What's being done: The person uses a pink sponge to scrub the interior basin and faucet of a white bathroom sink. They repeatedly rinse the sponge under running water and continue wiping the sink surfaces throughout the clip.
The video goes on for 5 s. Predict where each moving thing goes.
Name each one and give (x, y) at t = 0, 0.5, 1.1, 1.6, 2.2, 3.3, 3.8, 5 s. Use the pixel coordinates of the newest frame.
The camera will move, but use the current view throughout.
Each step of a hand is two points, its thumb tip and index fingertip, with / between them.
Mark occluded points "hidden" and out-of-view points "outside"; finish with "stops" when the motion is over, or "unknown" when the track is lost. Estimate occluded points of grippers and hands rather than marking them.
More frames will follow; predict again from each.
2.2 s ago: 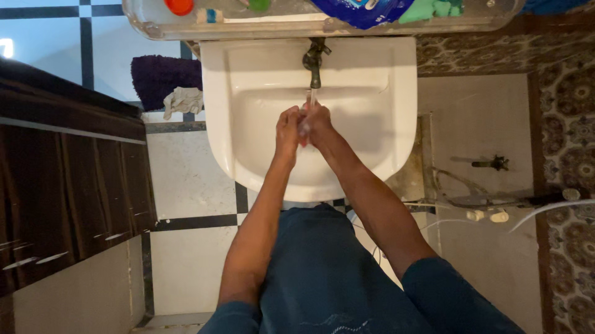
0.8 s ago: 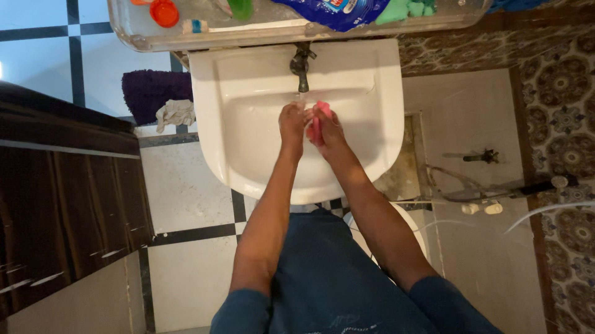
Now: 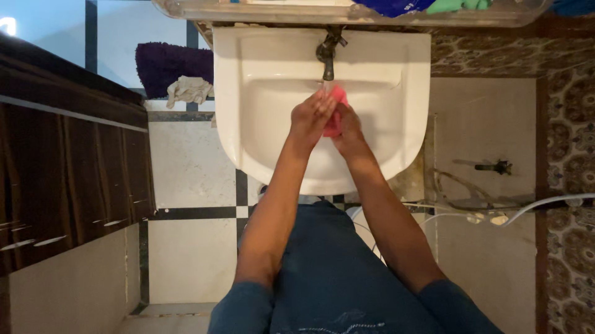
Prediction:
pink sponge: (336, 111) (326, 113) (333, 124) (338, 117) (334, 116) (334, 116) (347, 119) (340, 121)
left hand: (312, 102)/(321, 96) (277, 88)/(282, 80) (316, 83)/(319, 81) (313, 97)/(324, 94) (301, 83)/(309, 82) (322, 81)/(309, 50) (321, 88)/(329, 87) (306, 73)/(286, 46)
right hand: (339, 104)/(331, 101) (336, 102)/(326, 101) (341, 110)/(333, 108) (340, 113)/(338, 106) (344, 113)/(342, 108) (342, 110)/(336, 101) (352, 115)/(349, 102) (350, 115)/(346, 109)

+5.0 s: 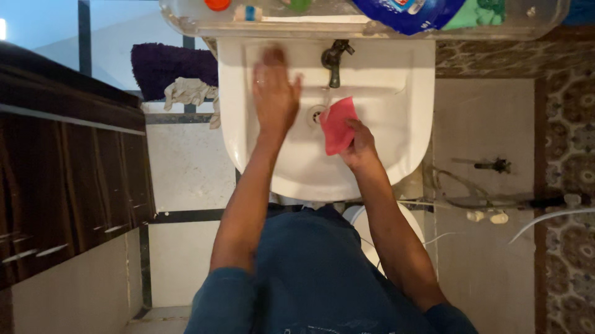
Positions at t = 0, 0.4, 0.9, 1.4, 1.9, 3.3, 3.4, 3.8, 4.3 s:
pink sponge: (338, 125) (341, 125) (349, 130) (356, 132) (362, 128) (362, 138) (363, 137) (370, 128) (373, 129)
left hand: (304, 79)/(284, 53) (314, 71)/(307, 45) (324, 88)/(332, 90) (327, 84)/(341, 75) (329, 86)/(337, 78) (324, 88)/(335, 81) (330, 84)/(340, 75) (326, 92)/(337, 87) (332, 93)/(335, 90)
right hand: (348, 119)/(344, 113) (351, 120)/(344, 111) (357, 127)/(355, 119) (362, 127)/(357, 118) (369, 123)/(366, 117) (373, 133)/(368, 126) (373, 132)/(371, 127) (382, 126)/(376, 118) (384, 126)/(378, 118)

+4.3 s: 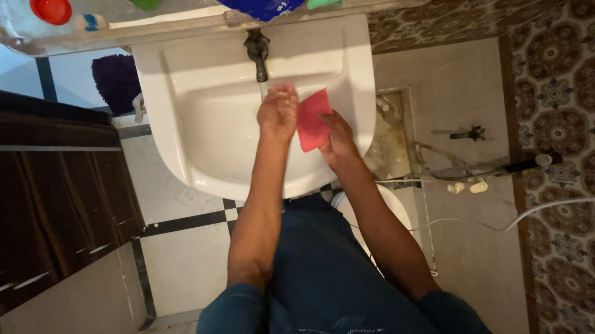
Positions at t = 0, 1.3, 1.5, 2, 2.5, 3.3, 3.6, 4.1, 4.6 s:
pink sponge: (313, 120) (314, 113) (311, 112) (338, 109) (353, 101) (387, 134) (373, 136) (320, 133) (337, 69)
left hand: (271, 87)/(274, 82) (276, 77)/(286, 79) (261, 99)/(269, 91) (339, 36)/(346, 30) (258, 94)/(271, 85) (346, 94)/(355, 79) (348, 93)/(352, 67) (265, 82)/(271, 84) (267, 92)/(274, 93)
right hand: (323, 114)/(318, 107) (324, 110)/(320, 99) (322, 109)/(315, 98) (345, 111)/(346, 97) (363, 102)/(363, 91) (395, 137)/(398, 128) (378, 141)/(385, 128) (325, 138)/(330, 121) (341, 91)/(343, 66)

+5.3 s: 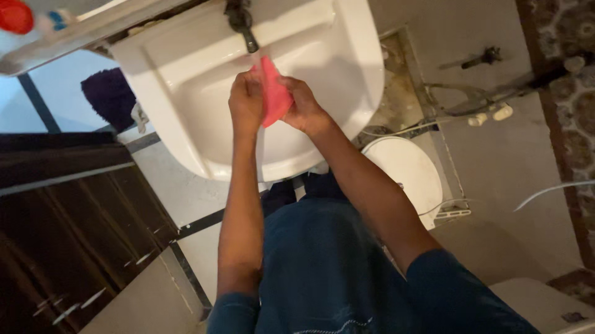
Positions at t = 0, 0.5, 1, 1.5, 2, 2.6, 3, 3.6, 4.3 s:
pink sponge: (273, 91) (258, 96) (258, 87) (268, 82) (267, 81) (323, 3) (349, 52) (319, 110) (277, 89)
left hand: (255, 81)/(252, 77) (261, 107)/(254, 99) (252, 102)/(245, 91) (257, 76)/(254, 74) (257, 76)/(250, 72) (305, 36)/(309, 26) (264, 65)/(272, 63) (256, 71)/(270, 66) (248, 73)/(256, 74)
right hand: (279, 80)/(264, 74) (257, 71)/(258, 79) (247, 91)/(247, 87) (275, 74)/(273, 70) (279, 75)/(272, 61) (336, 33)/(326, 12) (344, 86)/(335, 62) (333, 130)/(324, 119) (281, 77)/(276, 68)

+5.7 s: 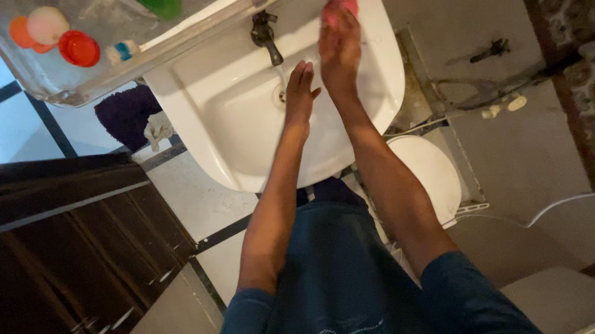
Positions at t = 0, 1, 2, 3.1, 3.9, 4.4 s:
pink sponge: (340, 11) (313, 26) (319, 27) (278, 89) (293, 78) (278, 84)
left hand: (309, 68)/(307, 59) (280, 67)/(286, 59) (279, 67)/(281, 67) (237, 80)/(246, 69) (282, 75)/(288, 75) (279, 80)/(281, 73)
right hand: (328, 24)/(332, 7) (300, 42)/(301, 26) (298, 36)/(303, 6) (285, 67)/(269, 68) (301, 74)/(291, 64) (283, 80)/(281, 74)

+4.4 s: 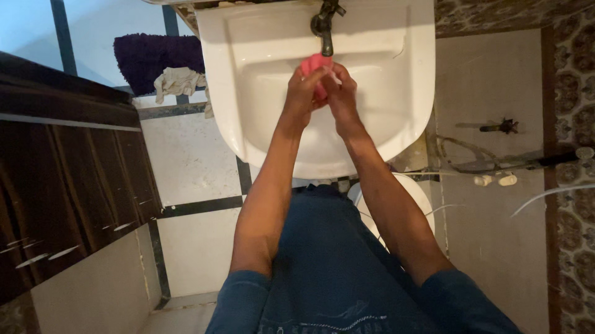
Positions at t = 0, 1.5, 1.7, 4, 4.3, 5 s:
pink sponge: (317, 72) (328, 81) (329, 82) (320, 92) (320, 93) (261, 77)
left hand: (321, 68)/(323, 64) (323, 59)/(328, 59) (317, 63)/(325, 62) (296, 77)/(309, 75) (301, 76)/(307, 80) (259, 56)/(259, 59)
right hand: (323, 71)/(322, 66) (357, 75)/(349, 70) (355, 76)/(348, 74) unknown

